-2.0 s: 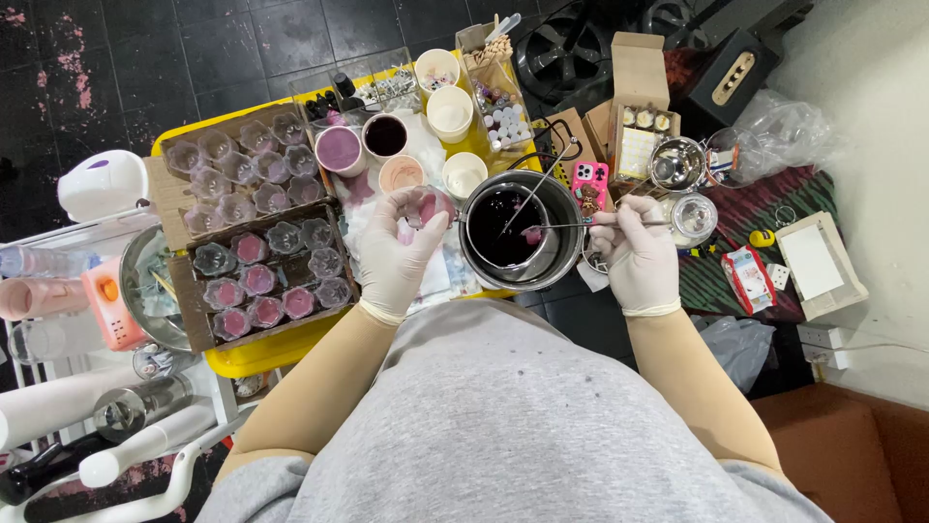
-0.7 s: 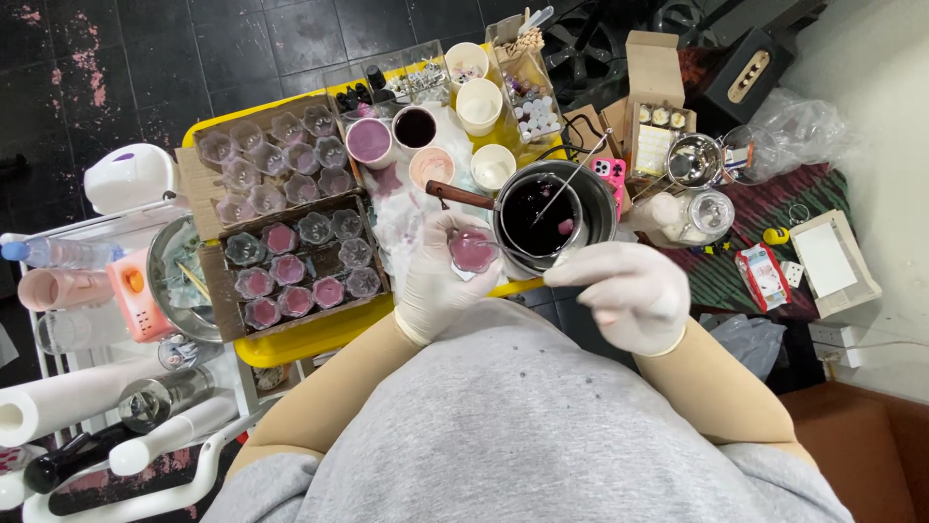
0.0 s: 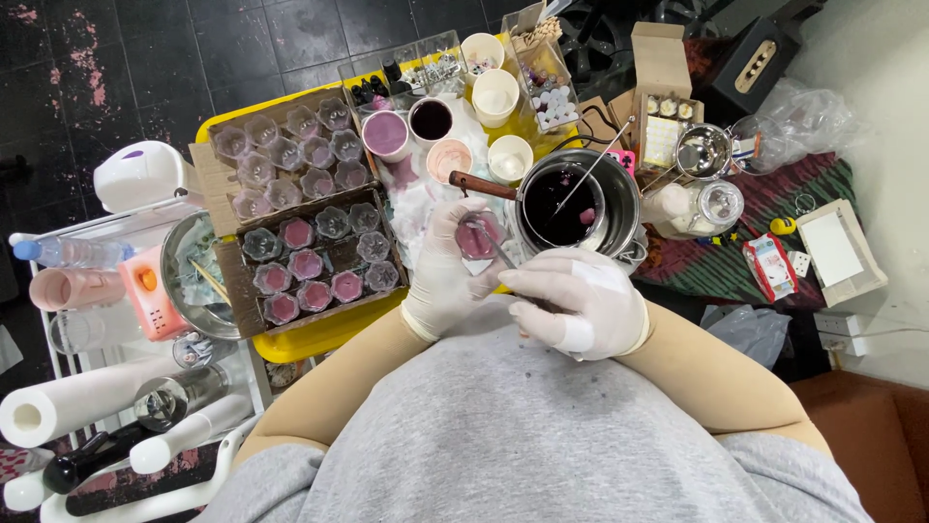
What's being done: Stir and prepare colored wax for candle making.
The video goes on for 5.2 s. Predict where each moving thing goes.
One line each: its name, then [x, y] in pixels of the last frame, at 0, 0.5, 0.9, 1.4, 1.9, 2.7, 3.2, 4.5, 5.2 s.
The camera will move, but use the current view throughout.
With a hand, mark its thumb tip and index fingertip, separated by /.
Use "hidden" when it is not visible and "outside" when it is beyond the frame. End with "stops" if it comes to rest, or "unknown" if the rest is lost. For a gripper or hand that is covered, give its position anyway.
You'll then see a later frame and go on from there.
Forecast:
small faceted glass with pink wax: [478, 235] [480, 253] [476, 263] [482, 247] [484, 252] [489, 256] [487, 264] [491, 265] [492, 272]
thin metal spatula: [511, 266] [502, 277] [500, 277] [515, 282] [542, 278] [557, 271] [573, 266] [569, 243] [561, 241]
left hand: [510, 264]/[482, 206] [497, 276]/[489, 224] [494, 274]/[486, 232] [508, 271]/[496, 220] [507, 275]/[504, 227] [510, 271]/[507, 238] [501, 276]/[508, 245] [507, 279]/[512, 247] [507, 288]/[514, 257]
right hand: [515, 321]/[511, 306] [532, 278]/[516, 290] [526, 300]/[515, 307] [526, 345]/[525, 327] [554, 314]/[558, 303] [559, 283]/[563, 286] [579, 267]/[608, 253] [577, 234]/[600, 222] [551, 234]/[579, 231]

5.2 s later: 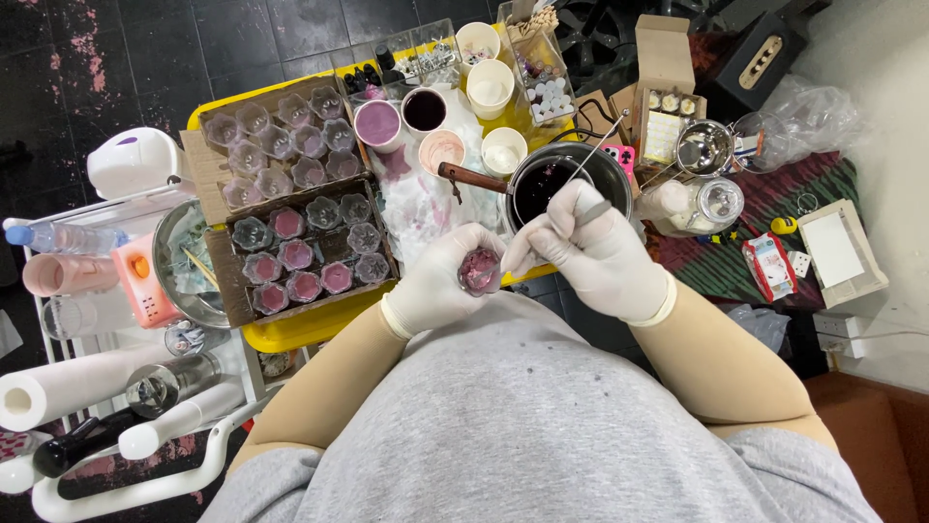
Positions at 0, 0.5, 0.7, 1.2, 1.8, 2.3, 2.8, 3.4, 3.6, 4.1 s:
small faceted glass with pink wax: [480, 270] [479, 267] [478, 270] [480, 278] [483, 270] [503, 263] [510, 279] [509, 275] [507, 270] [509, 261]
thin metal spatula: [549, 240] [532, 251] [549, 240] [534, 239] [521, 257] [564, 228] [560, 238] [547, 266] [552, 250] [567, 220]
left hand: [496, 286]/[503, 255] [497, 282]/[500, 250] [491, 288]/[500, 255] [486, 300]/[498, 266] [494, 292]/[506, 262] [508, 291]/[525, 254] [507, 300]/[526, 268] [508, 305]/[533, 268] [506, 300]/[529, 269] [519, 288]/[532, 253]
right hand: [539, 232]/[566, 230] [523, 249]/[541, 253] [545, 235]/[565, 234] [523, 243]/[546, 239] [514, 261]/[530, 265] [552, 232]/[575, 232] [567, 244]/[582, 244] [550, 295]/[578, 289] [549, 270]/[570, 268] [553, 233]/[576, 226]

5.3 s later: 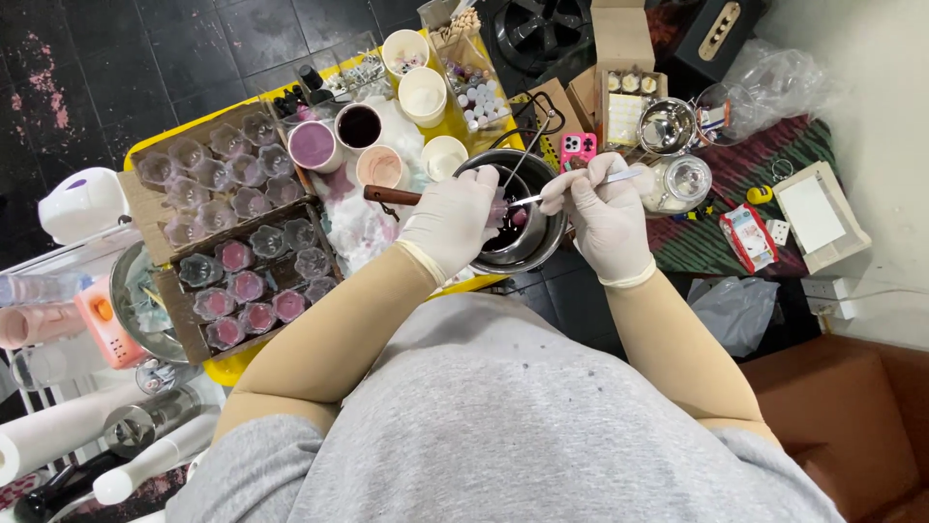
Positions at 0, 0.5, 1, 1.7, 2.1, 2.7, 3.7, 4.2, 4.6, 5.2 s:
thin metal spatula: [569, 189] [573, 216] [535, 243] [511, 233] [508, 225] [537, 245] [564, 201] [575, 200] [571, 206] [566, 213]
left hand: [492, 231]/[484, 188] [486, 224]/[486, 171] [507, 228]/[494, 179] [504, 221]/[493, 179] [503, 224]/[495, 185] [508, 224]/[496, 183] [489, 253]/[478, 194] stops
right hand: [579, 177]/[592, 178] [575, 213]/[576, 203] [547, 262]/[541, 267] [513, 265]/[485, 263] [519, 241]/[496, 239] [541, 249]/[525, 256] [576, 192]/[573, 183] [587, 189]/[592, 183] [585, 196]/[590, 192] [566, 206]/[575, 199]

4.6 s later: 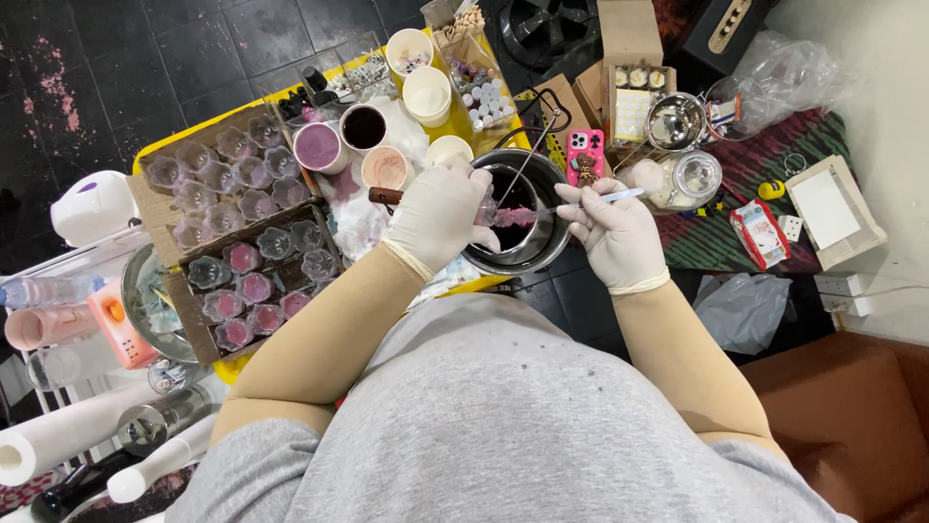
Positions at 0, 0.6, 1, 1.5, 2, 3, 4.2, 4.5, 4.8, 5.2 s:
thin metal spatula: [578, 203] [572, 211] [559, 227] [534, 240] [542, 220] [519, 258] [553, 234] [556, 227] [560, 232] [577, 233]
left hand: [495, 249]/[476, 193] [496, 250]/[482, 188] [488, 245]/[483, 193] [486, 213]/[496, 182] [485, 204]/[498, 184] [487, 217]/[497, 201] [490, 203]/[492, 184] [490, 206]/[494, 193] [488, 207]/[493, 194] [494, 200]/[499, 183]
right hand: [592, 193]/[597, 189] [572, 204]/[582, 196] [567, 236]/[567, 241] [544, 262]/[535, 275] [549, 230]/[550, 247] [541, 294]/[546, 296] [554, 241]/[578, 259] [546, 232]/[580, 252] [555, 237]/[591, 256] [575, 236]/[606, 256]

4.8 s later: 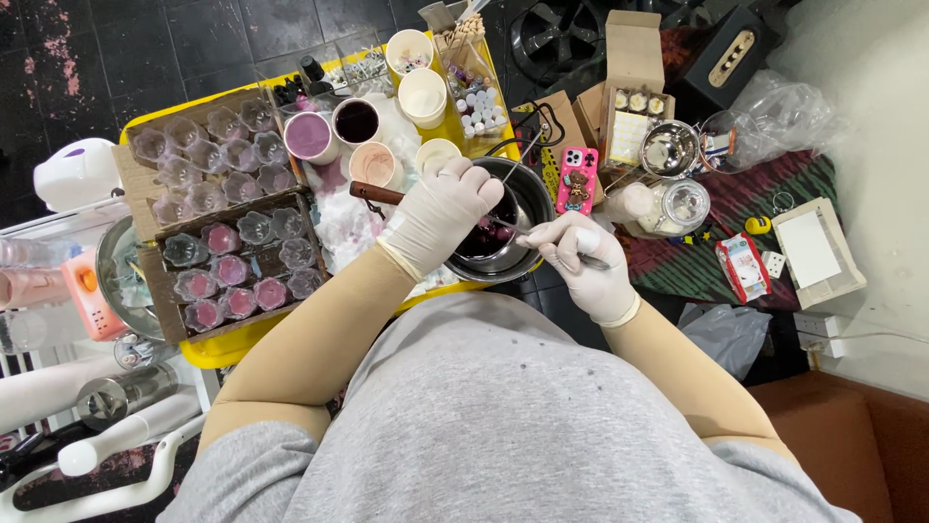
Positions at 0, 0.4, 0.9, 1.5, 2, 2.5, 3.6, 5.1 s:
small faceted glass with pink wax: [483, 215] [488, 206] [494, 194] [482, 208] [436, 233] [390, 248] [364, 261] [388, 259]
thin metal spatula: [546, 241] [562, 243] [607, 200] [576, 230] [481, 262] [421, 277] [392, 287] [424, 272]
left hand: [478, 210]/[484, 197] [483, 203]/[490, 187] [486, 196]/[496, 171] [500, 220]/[482, 188] [455, 233]/[442, 202] [412, 248]/[393, 219] [395, 282]/[376, 237] [413, 276]/[397, 245]
right hand: [541, 245]/[574, 268] [560, 246]/[588, 269] [623, 195]/[637, 206] [605, 228]/[619, 248] [506, 273]/[506, 287] [443, 297]/[448, 312] [412, 303]/[412, 306] [443, 269]/[450, 284]

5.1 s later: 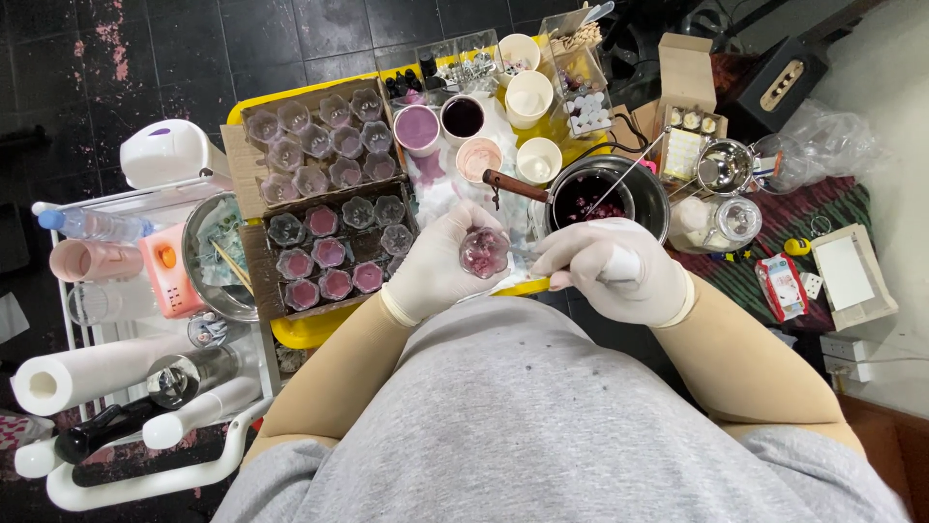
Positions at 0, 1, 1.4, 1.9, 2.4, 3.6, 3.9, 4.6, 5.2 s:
small faceted glass with pink wax: [483, 251] [489, 242] [494, 247] [494, 244] [494, 242] [551, 222] [511, 213] [467, 200] [471, 200]
thin metal spatula: [544, 264] [545, 266] [550, 261] [545, 271] [544, 269] [692, 213] [659, 209] [664, 206] [668, 201]
left hand: [507, 270]/[495, 238] [508, 253]/[495, 222] [511, 255]/[500, 223] [514, 257]/[502, 225] [516, 261]/[500, 222] [574, 244]/[549, 203] [542, 228]/[510, 202] [507, 206]/[470, 186] [510, 209]/[472, 188]
right hand: [561, 262]/[576, 277] [551, 288]/[579, 297] [556, 281]/[577, 284] [556, 292]/[564, 294] [553, 289]/[575, 293] [724, 198]/[745, 201] [684, 195]/[697, 199] stops

